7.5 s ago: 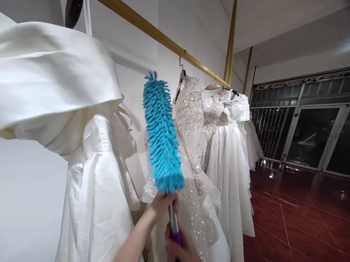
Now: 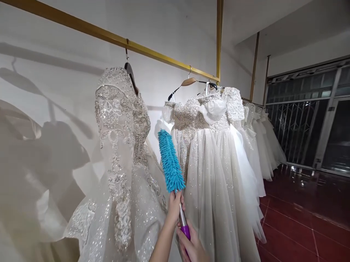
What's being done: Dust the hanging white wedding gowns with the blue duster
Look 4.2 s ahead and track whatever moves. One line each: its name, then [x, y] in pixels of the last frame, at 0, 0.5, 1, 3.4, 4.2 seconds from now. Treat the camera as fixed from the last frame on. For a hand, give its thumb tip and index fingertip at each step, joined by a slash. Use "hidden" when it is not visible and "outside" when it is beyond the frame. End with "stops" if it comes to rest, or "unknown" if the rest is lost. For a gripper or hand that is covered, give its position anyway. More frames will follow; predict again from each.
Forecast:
blue duster with purple handle: [173, 176] [166, 157] [180, 139] [227, 145] [215, 139]
left hand: [182, 186]/[180, 194] [176, 164]/[175, 170] [192, 149]/[192, 156] [240, 149]/[241, 155] [226, 142]/[226, 147]
right hand: [177, 223]/[176, 221] [175, 190]/[174, 190] [193, 173]/[191, 169] [242, 168]/[239, 163] [231, 156]/[227, 154]

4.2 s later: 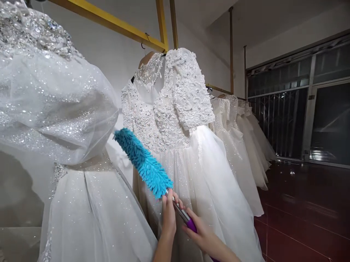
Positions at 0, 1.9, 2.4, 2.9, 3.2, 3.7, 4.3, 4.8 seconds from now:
blue duster with purple handle: [154, 178] hidden [193, 148] [192, 150] [189, 136] [187, 128] [196, 120] [194, 153]

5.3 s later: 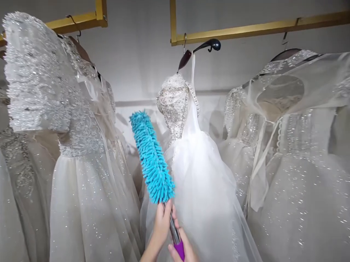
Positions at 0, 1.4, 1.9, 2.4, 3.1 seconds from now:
blue duster with purple handle: [156, 175] [213, 165] [275, 165] [280, 186] [334, 189]
left hand: [172, 200]/[173, 214] [230, 204]/[229, 221] [306, 197]/[309, 216] [325, 207]/[321, 220] outside

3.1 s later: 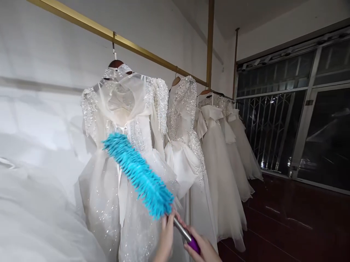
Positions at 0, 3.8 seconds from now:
blue duster with purple handle: [150, 188] [201, 136]
left hand: [176, 205]/[179, 217] [212, 140]/[211, 145]
right hand: [188, 242]/[183, 227] [212, 153]/[206, 156]

